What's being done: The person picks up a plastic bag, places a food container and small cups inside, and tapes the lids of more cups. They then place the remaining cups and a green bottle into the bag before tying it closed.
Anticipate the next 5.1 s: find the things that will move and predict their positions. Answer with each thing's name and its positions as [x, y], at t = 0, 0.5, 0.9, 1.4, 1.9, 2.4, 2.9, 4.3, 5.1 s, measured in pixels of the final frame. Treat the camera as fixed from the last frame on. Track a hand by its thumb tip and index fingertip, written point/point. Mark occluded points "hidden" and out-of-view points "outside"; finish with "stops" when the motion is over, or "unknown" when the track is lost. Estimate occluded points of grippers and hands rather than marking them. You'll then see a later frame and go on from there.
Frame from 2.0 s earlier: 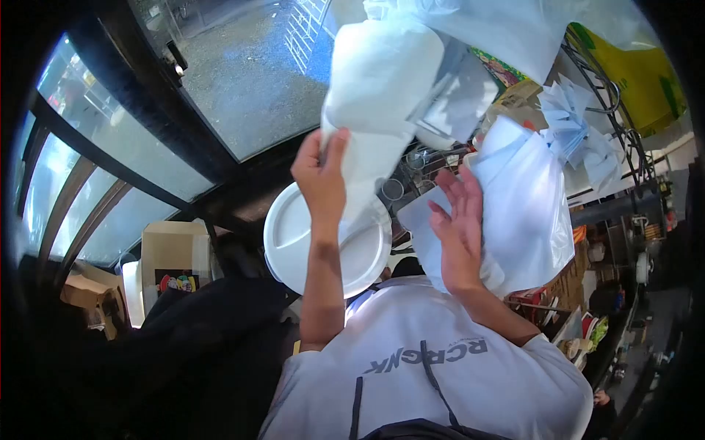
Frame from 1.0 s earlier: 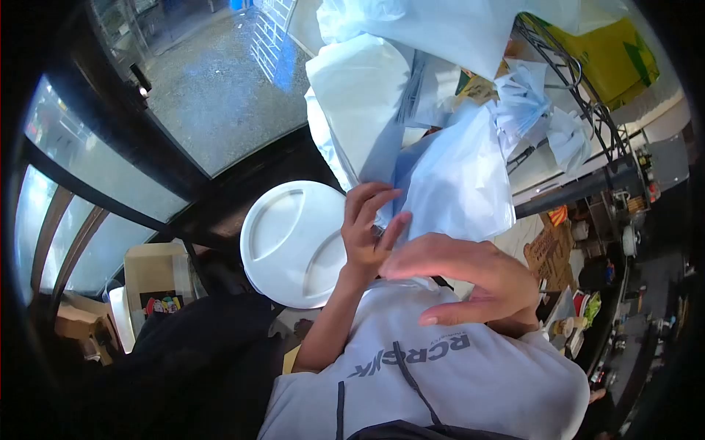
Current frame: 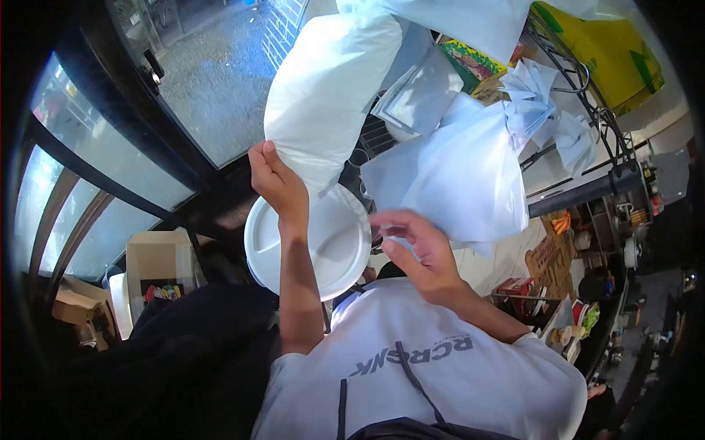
white plastic carrier bag: [457, 18] [457, 18] [457, 18] [457, 18] [457, 18] [457, 18] outside [364, 308] [493, 397]
long bundle of white plastic bags: [325, 101] [332, 116] [336, 133] [334, 132] [342, 138] [374, 195] stops
bluish-white bundle of plastic bags: [457, 181] [458, 170] [470, 165] [471, 166] [463, 174] [471, 175] [464, 166] [468, 215] [468, 215]
left hand: [268, 143]/[274, 147] [290, 152]/[291, 159] [254, 145]/[253, 138] [288, 174]/[286, 162] [333, 185]/[306, 162] [435, 196]/[439, 135] unknown
right hand: [383, 253]/[379, 219] [417, 239]/[403, 223] [429, 231]/[416, 218] [407, 238]/[402, 223] [421, 256]/[426, 253] [437, 252]/[448, 254] [442, 273]/[460, 271] [407, 338]/[406, 323] [515, 383]/[508, 393]

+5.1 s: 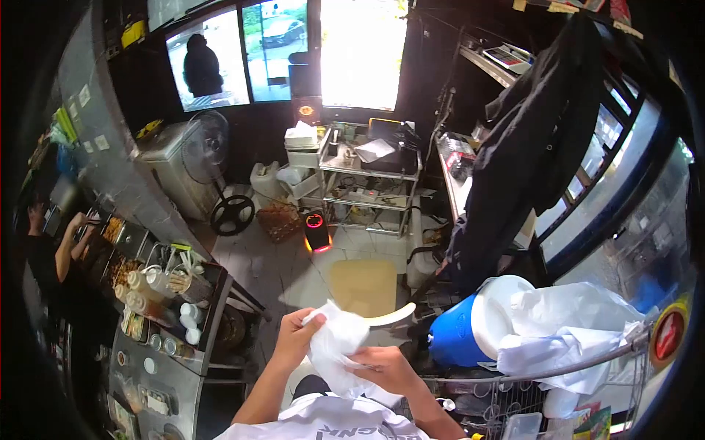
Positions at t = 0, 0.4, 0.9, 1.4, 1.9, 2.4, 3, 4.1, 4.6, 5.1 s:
white plastic carrier bag: [336, 346] [283, 374] [265, 393] [314, 368] [299, 376] [210, 337] outside [194, 439] [155, 426] [134, 391]
clear rectangular food container with label: hidden [157, 401] [157, 401] [157, 401] [157, 401] [157, 401] [157, 401] [160, 405] [146, 390] [151, 385]
left hand: [323, 317]/[330, 319] [241, 346]/[260, 351] [231, 385]/[224, 380] [282, 392]/[279, 384] [262, 405]/[262, 398] [226, 417]/[220, 412] outside [161, 415]/[169, 415] [137, 423]/[140, 426] [128, 397]/[118, 388]
right hand: [350, 370]/[346, 357] [280, 389]/[278, 399] [283, 409]/[264, 384] [344, 355]/[338, 353] [359, 372]/[360, 367] [283, 382]/[284, 374] [162, 396]/[164, 388] [152, 398]/[160, 392] [135, 381]/[143, 383] [141, 375]/[147, 378]

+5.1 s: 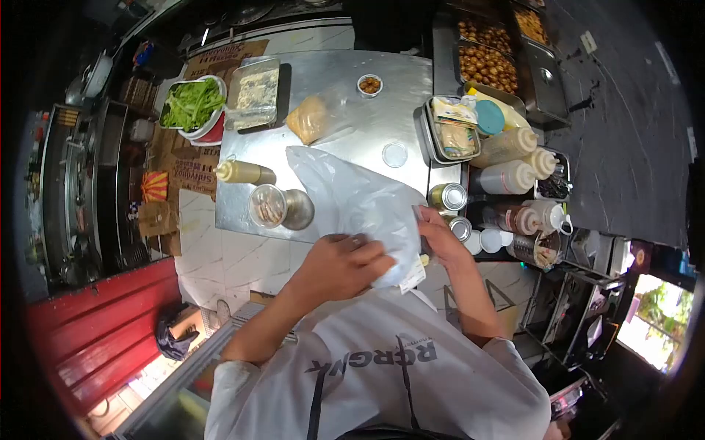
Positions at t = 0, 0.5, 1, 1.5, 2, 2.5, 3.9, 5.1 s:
white plastic carrier bag: [363, 209] [330, 214] [364, 206] [364, 204] [360, 207] [361, 212] [381, 212] [367, 219]
clear rectangular food container with label: [397, 242] [357, 212] [348, 207] [364, 191] [362, 204] [367, 209] hidden [377, 211]
left hand: [374, 278]/[385, 260] [386, 306]/[383, 283] [296, 183]/[320, 183] [302, 228]/[301, 226] [317, 225]/[328, 225] [338, 238]/[325, 235] [347, 246]/[346, 244] [327, 249]/[330, 259]
right hand: [406, 222]/[397, 214] [370, 199]/[359, 195] [375, 210]/[366, 199] [372, 182]/[364, 177] [370, 186]/[364, 184] [366, 190]/[380, 178] [359, 191]/[379, 173] [424, 176]/[430, 168]

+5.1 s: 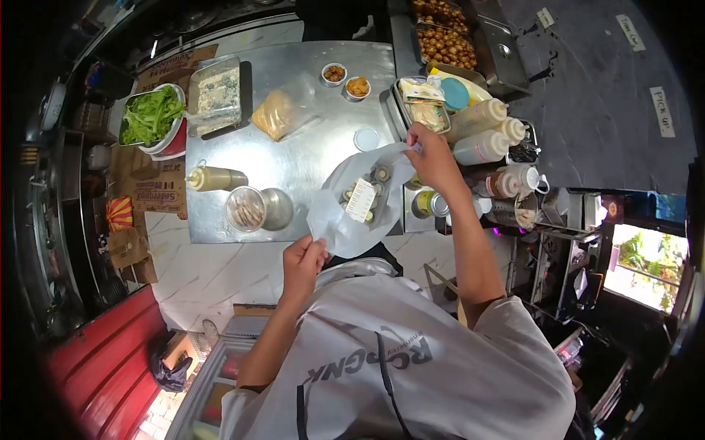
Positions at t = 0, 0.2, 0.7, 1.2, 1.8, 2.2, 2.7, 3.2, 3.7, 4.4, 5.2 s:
white plastic carrier bag: [358, 203] [366, 199] [376, 196] [353, 184] [344, 206] [344, 203] [316, 212] [317, 228] [298, 237] [347, 197] [318, 197]
clear rectangular food container with label: [363, 195] [363, 195] [370, 193] [365, 188] [361, 183] [359, 181] hidden hidden hidden hidden hidden
clear lidded dessert cup: [247, 209] [247, 209] [247, 209] [247, 209] [247, 209] [247, 209] [247, 209] [242, 215] [303, 219] [312, 224] [311, 217]
left hand: [321, 241]/[325, 251] [334, 229]/[323, 209] [339, 282]/[351, 266] [322, 268]/[330, 265] [307, 242]/[305, 231] [290, 231]/[288, 221] [321, 234]/[311, 219] [330, 258]/[329, 246] [283, 242]/[284, 231] [299, 240]/[293, 213] [278, 230]/[286, 226]
right hand: [408, 153]/[413, 145] [406, 139]/[411, 131] [404, 117]/[406, 102] [347, 228]/[340, 224] [332, 231]/[333, 225] [330, 227]/[330, 220] [240, 211]/[214, 196] [258, 225]/[222, 220] [326, 243]/[267, 201] [312, 235]/[287, 216] [286, 89]/[301, 87]

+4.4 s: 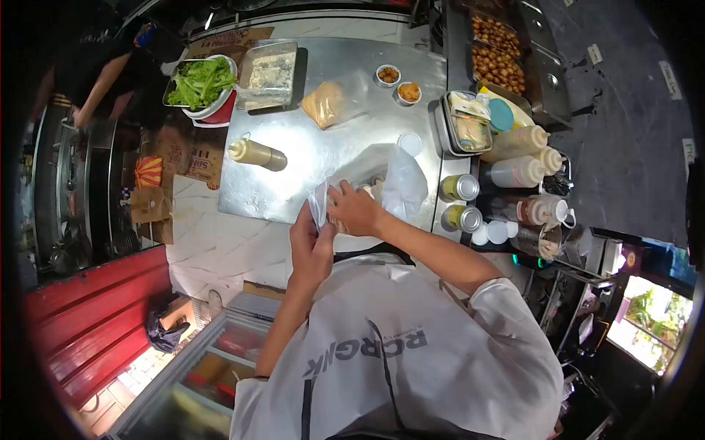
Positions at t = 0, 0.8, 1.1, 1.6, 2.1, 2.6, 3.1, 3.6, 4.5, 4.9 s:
white plastic carrier bag: [386, 192] [362, 200] [364, 200] [356, 222] [363, 208] [372, 199] [366, 198] [352, 198] [325, 190] [335, 197]
clear pouch of tan food: [326, 103] [326, 104] [321, 101] [322, 175] [399, 195] [402, 176] [394, 184] [406, 191] [361, 185] [361, 185]
small round white lid: [410, 144] [410, 144] [410, 144] [410, 144] [410, 144] [410, 144] [410, 144] [410, 144] [408, 144] [412, 126]
left hand: [331, 224]/[331, 198] [314, 211]/[321, 209] [332, 209]/[332, 194] [309, 201]/[325, 194] [323, 220]/[308, 207] [324, 193]/[321, 184] [348, 198]/[327, 164] [290, 195]/[280, 151] [243, 191]/[252, 133] [319, 116]/[316, 72]
right hand: [341, 225]/[321, 203] [340, 81]/[354, 82] [330, 57]/[321, 75] [360, 86]/[360, 123] [432, 156]/[421, 182] [432, 150]/[425, 174] [389, 178]/[401, 188] [426, 212]/[442, 199] [413, 148]/[419, 126] [406, 132]/[429, 110]

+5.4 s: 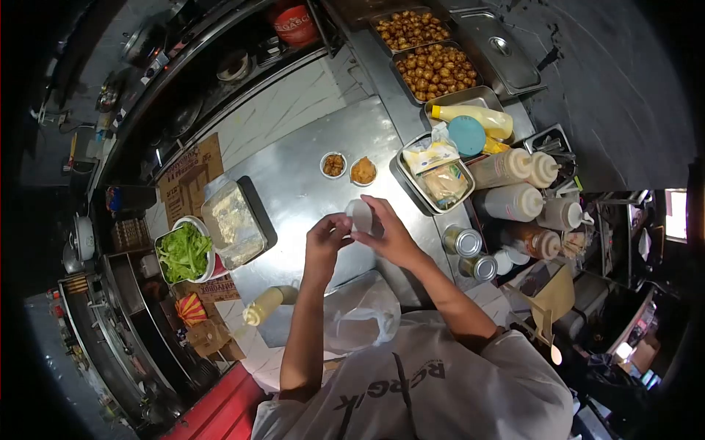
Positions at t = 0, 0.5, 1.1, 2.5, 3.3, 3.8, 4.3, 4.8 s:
small round white lid: [361, 217] [360, 194] [358, 170] hidden [403, 201] stops
small round white lid: [355, 217] [338, 217] [336, 223] [340, 161] [356, 196] stops
small white cup of orange food: [362, 172] [361, 172] [360, 174] hidden [403, 203] stops
small white cup of brown food: [333, 165] [333, 165] [333, 165] [339, 166] [354, 201] stops
left hand: [345, 220]/[349, 219] [324, 221]/[329, 225] [326, 224]/[323, 226] [345, 175]/[343, 146] [359, 208]/[354, 178] [360, 200]/[350, 180] [361, 201]/[348, 180] [364, 205]/[351, 184]
right hand: [355, 236]/[363, 197] [356, 183]/[364, 155] [358, 186]/[366, 155] [367, 189]/[357, 168] [361, 192]/[362, 189] [359, 190]/[360, 188] [359, 193]/[354, 187] [360, 196]/[359, 191]

